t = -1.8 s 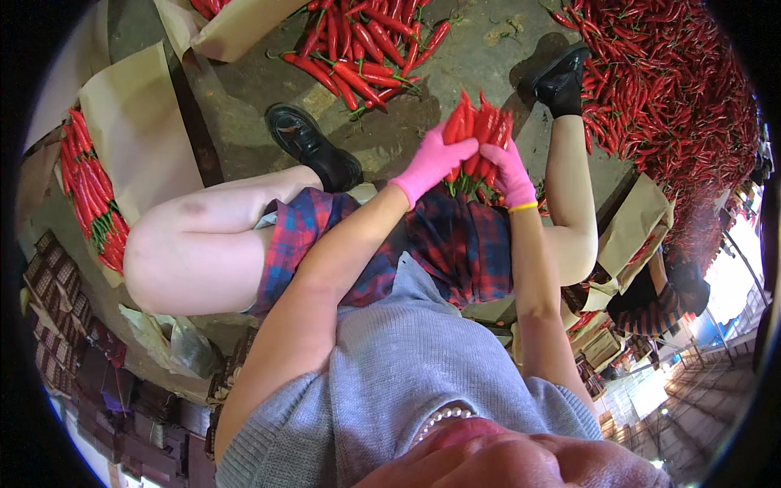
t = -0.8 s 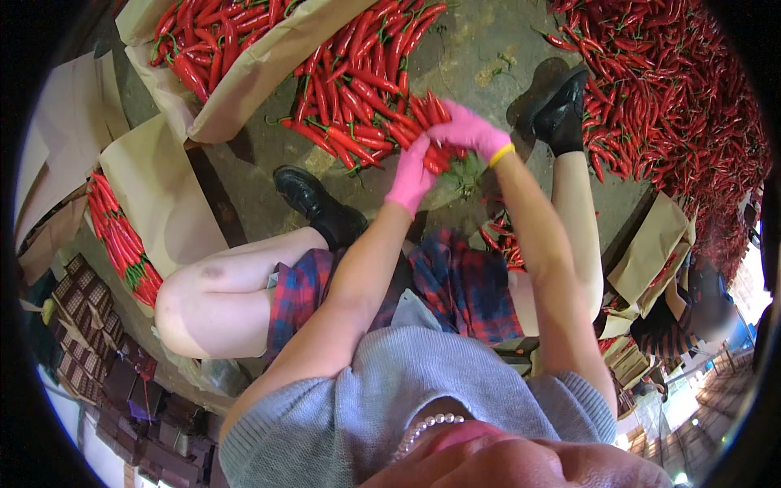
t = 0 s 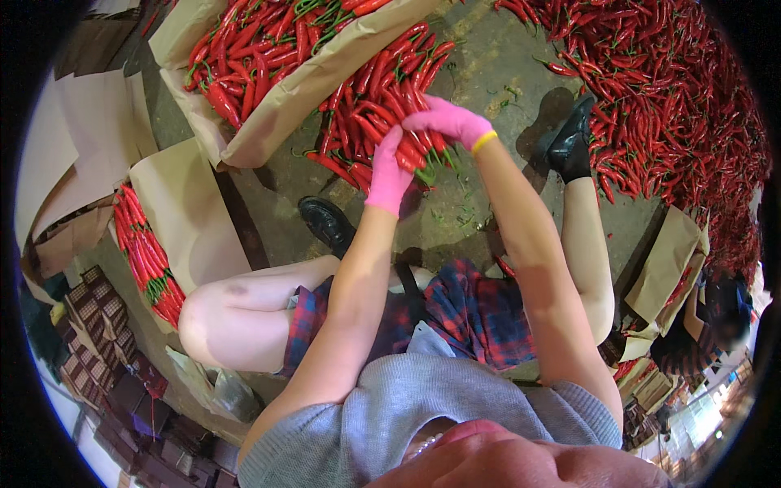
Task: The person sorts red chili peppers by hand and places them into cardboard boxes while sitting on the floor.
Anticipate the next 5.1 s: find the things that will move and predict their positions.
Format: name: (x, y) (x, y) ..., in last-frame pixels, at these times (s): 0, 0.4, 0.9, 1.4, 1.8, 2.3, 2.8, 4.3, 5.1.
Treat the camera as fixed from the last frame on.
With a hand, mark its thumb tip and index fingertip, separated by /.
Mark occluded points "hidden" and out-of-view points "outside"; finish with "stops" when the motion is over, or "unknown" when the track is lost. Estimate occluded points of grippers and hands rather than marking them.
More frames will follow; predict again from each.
bunch of red chili peppers: (409, 129) (451, 199) (499, 161) (502, 128) (449, 218) (432, 255) (425, 253) (423, 258) (430, 264)
left hand: (399, 129)/(407, 116) (447, 194)/(450, 180) (500, 156)/(488, 129) (515, 120)/(499, 102) (452, 197)/(459, 209) (431, 231)/(444, 250) (427, 223)/(444, 245) (422, 230)/(434, 252) (436, 239)/(452, 262)
right hand: (408, 128)/(400, 110) (458, 199)/(455, 182) (508, 161)/(498, 144) (516, 129)/(506, 114) (461, 199)/(440, 201) (440, 226)/(424, 239) (435, 222)/(417, 238) (426, 232)/(407, 238) (442, 236)/(423, 247)

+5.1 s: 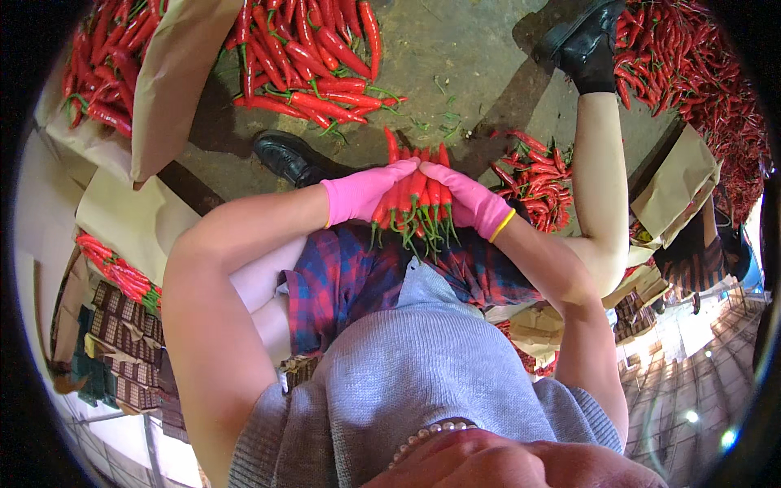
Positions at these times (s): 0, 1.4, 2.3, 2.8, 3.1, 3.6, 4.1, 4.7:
bunch of red chili peppers: (412, 192) (231, 64) (78, 86) (58, 111) (62, 103) (66, 103) stops
left hand: (417, 160)/(439, 184) (173, 73)/outside (87, 87)/(109, 61) (67, 143)/(67, 87) (76, 128)/(81, 75) (82, 116)/(86, 89) (47, 157)/(49, 145) (61, 106)/(65, 104)
right hand: (423, 158)/(401, 171) (187, 94)/(167, 16) (72, 97)/(74, 111) unknown

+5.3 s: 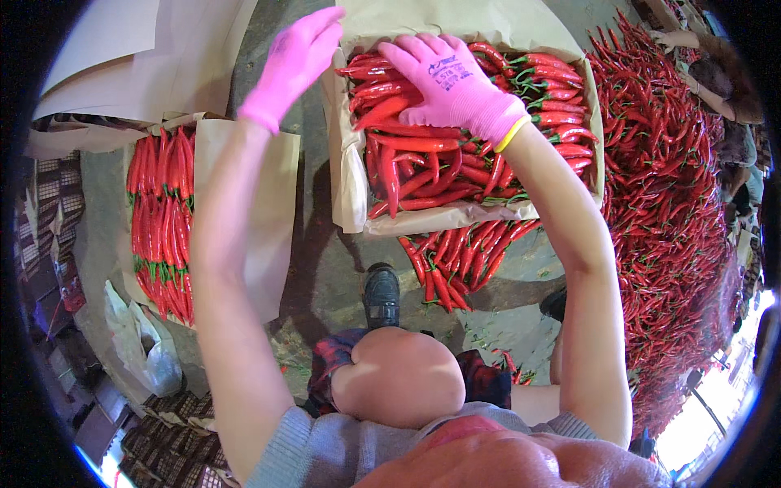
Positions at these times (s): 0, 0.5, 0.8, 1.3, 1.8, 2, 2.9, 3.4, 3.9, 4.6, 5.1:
bunch of red chili peppers: (400, 98) (401, 97) (402, 99) (413, 97) (409, 95) (407, 94) (403, 97) (402, 95) (399, 94) (421, 110) (421, 110)
left hand: (342, 37)/(344, 23) (330, 52)/(338, 33) (321, 52)/(325, 27) (376, 65)/(372, 42) (362, 73)/(359, 66) (351, 74)/(355, 52) (321, 68)/(317, 43) (373, 131)/(366, 119) (457, 168)/(451, 140) (474, 252)/(485, 231) (516, 204)/(519, 186)
right hand: (406, 111)/(388, 47) (402, 107)/(387, 47) (407, 89)/(404, 24) (446, 52)/(457, 27) (446, 43)/(439, 35) (463, 44)/(456, 26) (488, 65)/(481, 40) (434, 107)/(426, 88) (378, 87)/(377, 52) (523, 241)/(530, 223) (488, 282)/(495, 262)

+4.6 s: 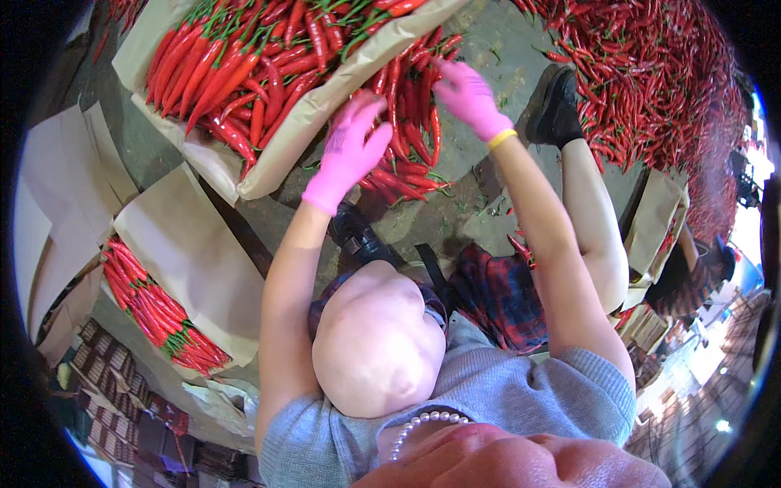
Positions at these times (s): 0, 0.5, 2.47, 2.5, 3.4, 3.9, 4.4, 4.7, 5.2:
bunch of red chili peppers: hidden hidden (400, 110) (400, 107) (413, 126) (474, 72) (494, 65) (425, 57) (454, 167)
small handful of red chili peppers: hidden hidden (456, 117) (457, 118) (478, 101) (508, 141) (485, 197) (484, 188) (519, 185)
left hand: (387, 130)/(383, 104) (409, 56)/(403, 39) (406, 122)/(391, 113) (406, 121)/(392, 114) (413, 143)/(431, 144) (472, 100)/(469, 79) (495, 77)/(488, 59) (443, 67)/(433, 67) (469, 175)/(465, 166)
right hand: (444, 84)/(438, 63) (448, 148)/(441, 124) (467, 132)/(468, 118) (467, 133)/(468, 119) (464, 113)/(466, 107) (503, 155)/(516, 136) (494, 199)/(482, 188) (494, 199)/(482, 178) (510, 198)/(509, 181)

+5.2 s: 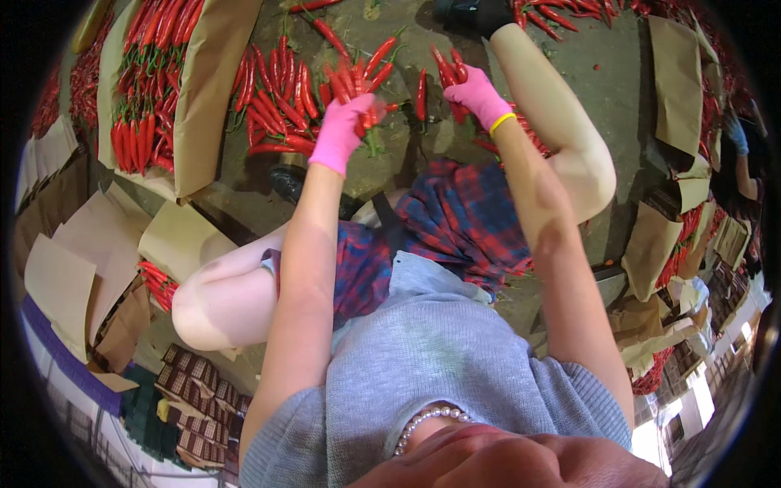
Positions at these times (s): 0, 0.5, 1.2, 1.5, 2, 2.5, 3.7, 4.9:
bunch of red chili peppers: (351, 93) (371, 125) (376, 98) (388, 84) (373, 90) (369, 112) (341, 23) (341, 98)
left hand: (367, 93)/(369, 86) (386, 116)/(381, 107) (383, 91)/(387, 81) (389, 79)/(397, 70) (374, 87)/(378, 76) (366, 114)/(370, 101) (341, 12)/(342, 8) (339, 89)/(316, 74)
right hand: (445, 96)/(443, 80) (393, 121)/(388, 112) (389, 95)/(376, 74) (402, 80)/(395, 62) (379, 87)/(368, 70) (370, 114)/(360, 90) (343, 23)/(339, 13) (343, 93)/(330, 89)

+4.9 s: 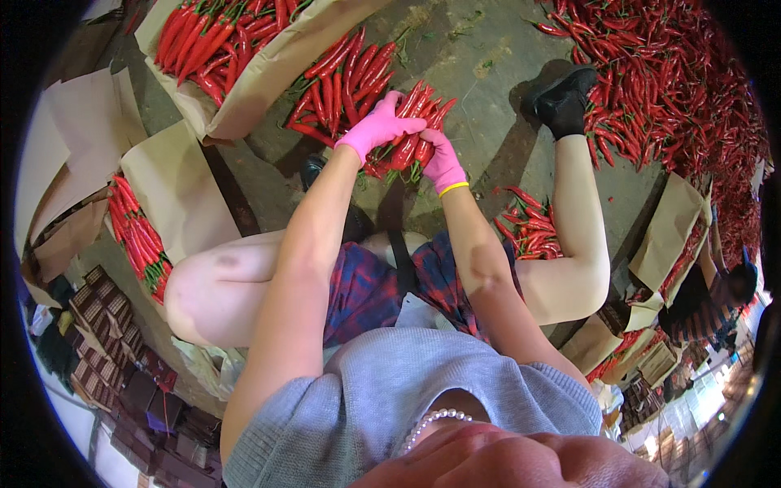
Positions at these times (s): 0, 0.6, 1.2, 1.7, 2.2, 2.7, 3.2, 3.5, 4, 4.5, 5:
bunch of red chili peppers: (410, 129) (393, 200) (399, 224) (406, 230) (413, 223) (281, 45) (219, 63) (204, 73) (209, 78) (216, 79) (209, 83)
left hand: (417, 122)/(396, 91) (397, 183)/(396, 160) (401, 199)/(411, 223) (400, 212)/(417, 234) (407, 200)/(427, 220) (264, 62)/(298, 41) (207, 82)/(230, 44) (195, 103)/(221, 45) (221, 127)/(232, 107) (240, 98)/(258, 76) (234, 89)/(246, 68)
right hand: (416, 127)/(403, 114) (400, 191)/(391, 168) (409, 198)/(391, 213) (403, 206)/(390, 221) (409, 195)/(398, 207) (259, 57)/(236, 33) (212, 67)/(184, 72) (247, 70)/(177, 75) (256, 86)/(185, 82) (260, 61)/(186, 69) (232, 68)/(193, 63)

